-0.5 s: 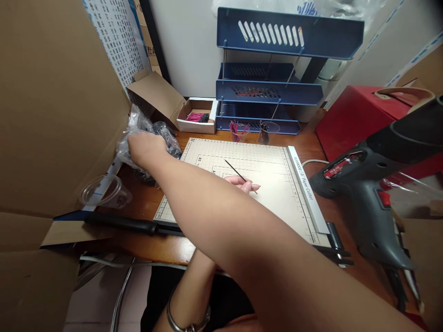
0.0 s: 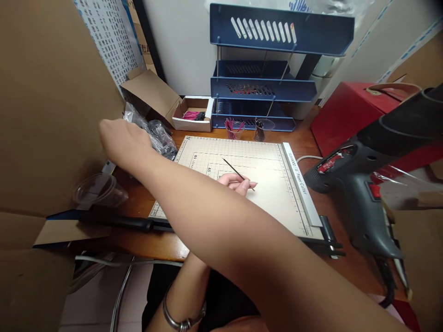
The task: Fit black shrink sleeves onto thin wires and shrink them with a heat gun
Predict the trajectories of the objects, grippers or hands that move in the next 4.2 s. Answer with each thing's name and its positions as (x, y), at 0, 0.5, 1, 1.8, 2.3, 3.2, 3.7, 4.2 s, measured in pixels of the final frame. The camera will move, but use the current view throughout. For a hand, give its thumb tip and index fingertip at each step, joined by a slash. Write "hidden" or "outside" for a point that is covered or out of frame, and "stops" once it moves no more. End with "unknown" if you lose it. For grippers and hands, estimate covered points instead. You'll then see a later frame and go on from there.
thin black wire: (239, 174) (235, 175) (230, 176) (233, 177) stops
short black shrink sleeve: hidden (215, 186) (263, 184) (256, 187) (254, 189) stops
right hand: (111, 133)/(115, 146) (212, 192)/(208, 190) (264, 179)/(258, 197) (257, 184)/(251, 200) (258, 184)/(249, 204) (255, 187)/(248, 199) (257, 188)/(252, 203) (255, 189)/(250, 203)

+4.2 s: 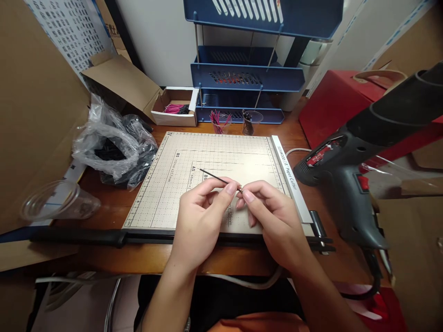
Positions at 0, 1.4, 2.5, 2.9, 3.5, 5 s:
thin black wire: (220, 180) (222, 180) (220, 188) stops
left hand: (237, 182)/(241, 191) (246, 188)/(240, 196) (244, 197)/(240, 216) (241, 199)/(235, 223) (247, 200)/(238, 220) (234, 190)/(227, 212)
right hand: (242, 190)/(238, 205) (243, 193)/(242, 211) (242, 199)/(247, 221) stops

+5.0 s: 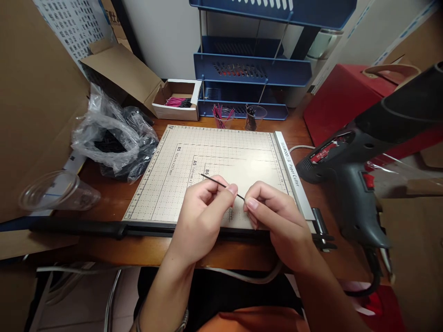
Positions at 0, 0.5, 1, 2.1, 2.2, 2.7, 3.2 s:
left hand: (236, 185)/(228, 207) (242, 183)/(232, 222) (234, 179)/(219, 214) (225, 178)/(216, 211) (225, 177)/(215, 211) (232, 178)/(223, 216) (237, 180)/(224, 217)

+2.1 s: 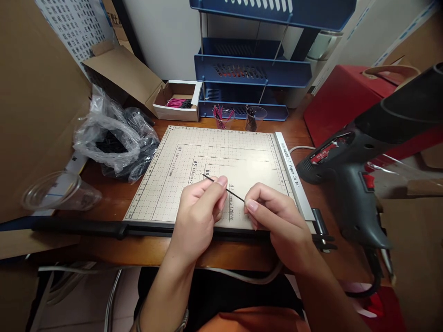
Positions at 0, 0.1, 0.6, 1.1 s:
left hand: (225, 178)/(216, 211) (225, 177)/(215, 211) (232, 178)/(223, 216) (237, 180)/(224, 217)

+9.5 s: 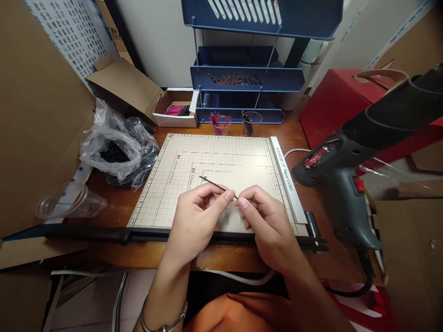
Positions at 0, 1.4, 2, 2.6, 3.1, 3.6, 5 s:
left hand: (236, 191)/(233, 201) (215, 177)/(223, 186) (208, 172)/(224, 180) (198, 173)/(221, 178) (211, 176)/(226, 185) (211, 175)/(222, 182) (221, 179)/(230, 190)

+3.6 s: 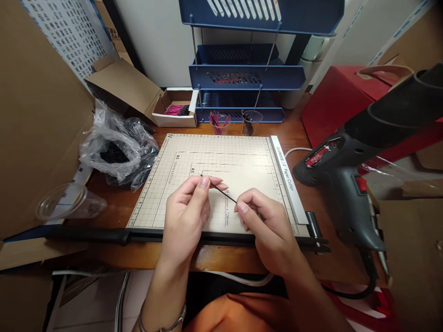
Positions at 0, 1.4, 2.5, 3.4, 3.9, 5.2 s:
thin black wire: (219, 189) (219, 189) (218, 188) (217, 185) (231, 178) (232, 180)
left hand: (210, 176)/(221, 183) (220, 179)/(229, 191) (235, 193)/(236, 203) (233, 189)/(232, 199) (225, 181)/(230, 181) (232, 186)/(232, 187)
right hand: (238, 200)/(238, 218) (239, 201)/(238, 219) (239, 200)/(235, 216) (237, 198)/(234, 210) (232, 202)/(222, 206) (231, 203)/(220, 204)

